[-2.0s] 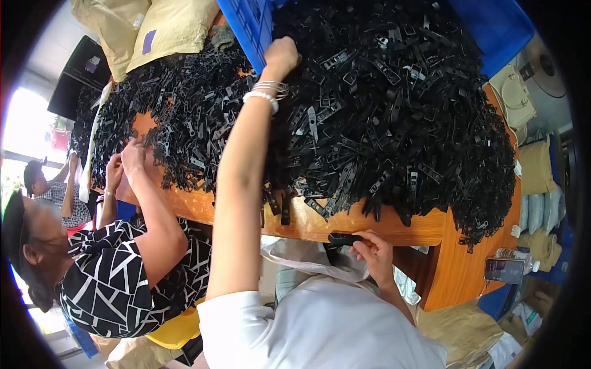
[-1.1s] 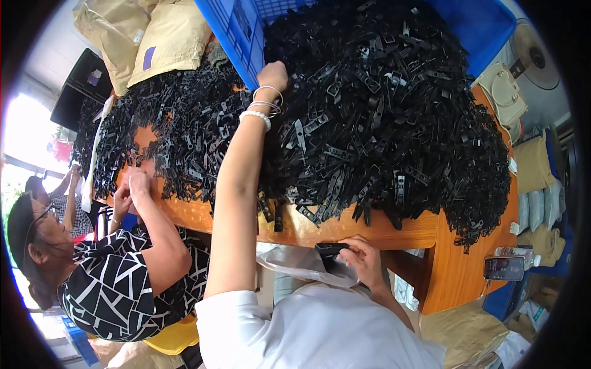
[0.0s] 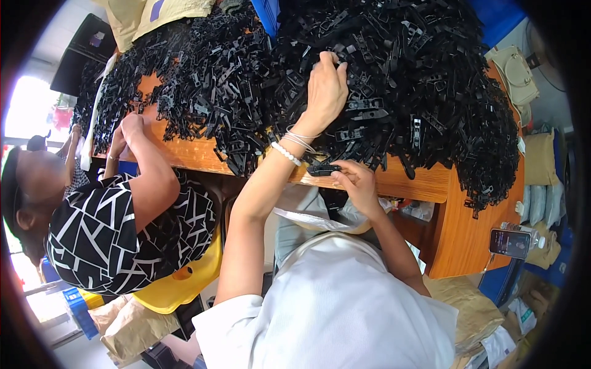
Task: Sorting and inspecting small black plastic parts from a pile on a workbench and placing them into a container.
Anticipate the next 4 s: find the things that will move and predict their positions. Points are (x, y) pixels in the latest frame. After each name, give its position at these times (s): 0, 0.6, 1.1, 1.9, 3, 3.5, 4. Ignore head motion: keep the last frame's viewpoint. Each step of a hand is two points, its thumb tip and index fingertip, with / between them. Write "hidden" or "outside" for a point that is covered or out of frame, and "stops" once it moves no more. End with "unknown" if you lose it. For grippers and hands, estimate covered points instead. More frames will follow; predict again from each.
black plastic clip assembly: (323, 170) (339, 183) (344, 193) (350, 203) hidden hidden hidden
black plastic clip piece: hidden (307, 140) (344, 176) (350, 196) hidden hidden hidden
black plastic clip assembly: hidden hidden hidden hidden hidden (307, 143) (359, 171)
left hand: (344, 66)/(334, 59) (310, 145)/(299, 130) (335, 182)/(339, 174) (350, 216)/(349, 193) (279, 89)/(273, 94) (325, 139)/(318, 131) (360, 183)/(362, 159)
right hand: (334, 174)/(332, 166) (354, 187)/(349, 177) (359, 199)/(359, 184) (361, 204)/(360, 187) (383, 202)/(383, 197) (459, 160)/(463, 161) (453, 162)/(461, 162)

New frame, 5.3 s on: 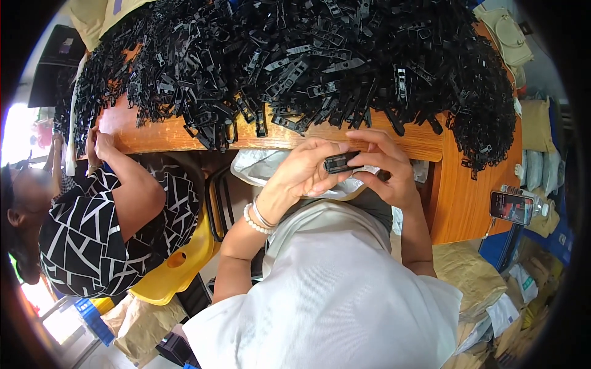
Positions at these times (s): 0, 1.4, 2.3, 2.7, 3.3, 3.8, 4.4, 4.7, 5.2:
black plastic clip assembly: (342, 162) (328, 119) (317, 134) (327, 155) (282, 132) (310, 144) (331, 170) (334, 161) (325, 163)
left hand: (341, 142)/(350, 160) (294, 109)/(293, 101) (326, 138)/(326, 124) (320, 161)/(333, 152) (298, 138)/(286, 116) (324, 154)/(316, 136) (339, 180)/(333, 171) (321, 152)/(324, 157) (262, 53)/(255, 51)
right hand: (360, 171)/(355, 163) (351, 119)/(340, 120) (336, 145)/(341, 139) (364, 143)/(345, 143) (412, 178)/(408, 172) (398, 171)/(396, 165) (343, 177)/(342, 159) (346, 167)/(342, 156) (341, 165)/(335, 156)

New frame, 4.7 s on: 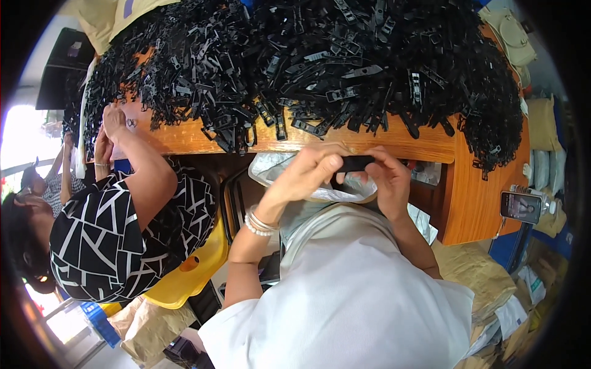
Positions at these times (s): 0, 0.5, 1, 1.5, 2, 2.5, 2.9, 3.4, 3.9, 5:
black plastic clip assembly: (354, 163) (343, 165) (342, 157) (345, 160) (346, 163) hidden hidden hidden hidden hidden
black plastic clip piece: hidden hidden (301, 113) (330, 147) (344, 157) hidden hidden hidden hidden hidden
black plastic clip assembly: hidden hidden hidden hidden hidden hidden hidden hidden (233, 68) (367, 199)
left hand: (342, 154)/(343, 159) (279, 58)/(271, 56) (295, 126)/(298, 102) (320, 175)/(339, 140) (341, 175)/(346, 147) (275, 131)/(276, 126) (239, 82)/(236, 79) (222, 57)/(214, 62) (218, 61)/(226, 55) (358, 209)/(385, 140)
right hand: (365, 169)/(360, 158) (359, 167)/(353, 159) (359, 160)/(353, 144) (357, 167)/(358, 148) (357, 167)/(358, 140) (361, 170)/(354, 160) (365, 179)/(358, 175) (376, 175)/(369, 171) (430, 151)/(429, 147) (385, 184)/(375, 178)

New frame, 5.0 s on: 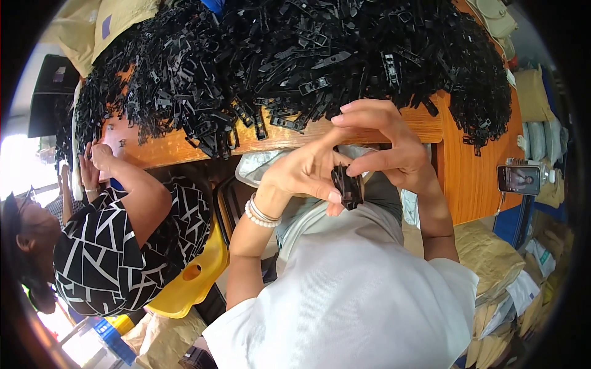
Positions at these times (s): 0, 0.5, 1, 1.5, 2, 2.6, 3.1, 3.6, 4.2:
black plastic clip assembly: (348, 186) (341, 178) (361, 142) (318, 127) (315, 146) (338, 137) (333, 147) (318, 136) (322, 146)
black plastic clip piece: hidden hidden hidden hidden hidden hidden hidden (305, 126) (319, 139)
left hand: (340, 198)/(363, 124) (333, 199)/(357, 118) (265, 90)/(257, 88) (288, 121)/(297, 120) (328, 148)/(326, 148) (257, 75)/(256, 71) (232, 72)/(229, 73) (292, 150)/(305, 117) (320, 160)/(316, 132)
right hand: (365, 169)/(354, 164) (357, 181)/(346, 165) (370, 155)/(373, 145) (335, 135)/(336, 131) (332, 150)/(335, 142) (351, 146)/(347, 133) (347, 152)/(342, 140) (334, 136)/(328, 122) (335, 150)/(334, 120)

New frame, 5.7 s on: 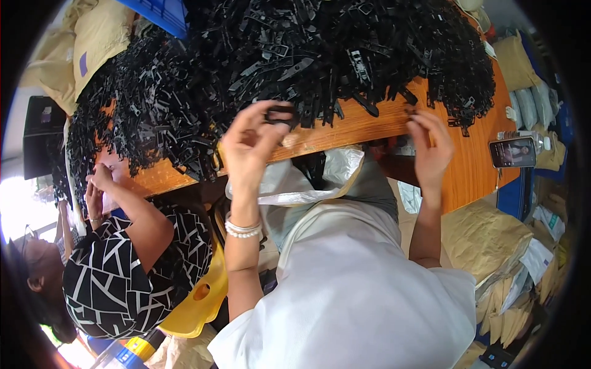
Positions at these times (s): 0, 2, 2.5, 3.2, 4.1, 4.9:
black plastic clip assembly: (281, 115) (312, 123) (303, 133) (336, 140) (312, 145) (302, 147)
black plastic clip piece: hidden hidden hidden hidden (213, 83) (292, 136)
left hand: (280, 124)/(269, 99) (311, 136)/(313, 130) (316, 146)/(315, 140) (207, 52)/(206, 48) (230, 78)/(214, 66) (304, 160)/(295, 126)
right hand: (415, 123)/(417, 118) (336, 120)/(331, 119) (324, 139)/(319, 121) (352, 141)/(346, 130) (329, 145)/(323, 131) (321, 144)/(319, 117)

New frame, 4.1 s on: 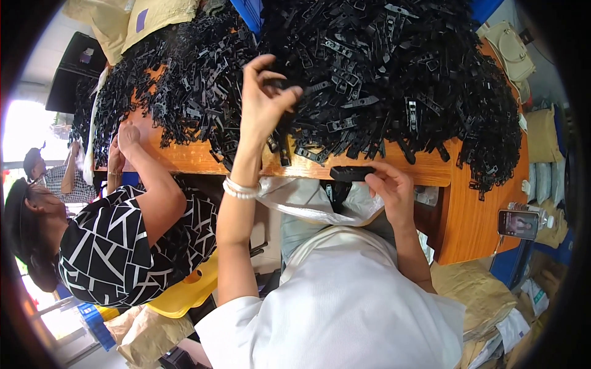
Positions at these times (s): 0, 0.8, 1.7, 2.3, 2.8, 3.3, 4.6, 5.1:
black plastic clip assembly: (352, 173) (348, 174) (344, 193) hidden hidden hidden hidden hidden
black plastic clip piece: (280, 88) (342, 161) hidden hidden hidden hidden hidden hidden
black plastic clip assembly: hidden hidden hidden hidden hidden (259, 123) (375, 160) (349, 167)
left hand: (297, 88)/(284, 72) (347, 186)/(347, 153) (325, 178)/(325, 159) (260, 118)/(256, 116) (259, 117)/(253, 114) (264, 124)/(259, 120) (325, 135)/(321, 133) (327, 157)/(333, 165)
right hand: (367, 177)/(365, 164) (366, 176)/(371, 152) (362, 194)/(361, 178) (383, 196)/(378, 191) (442, 172)/(443, 170) (453, 177)/(459, 174) (388, 169)/(383, 166) (362, 169)/(361, 166)

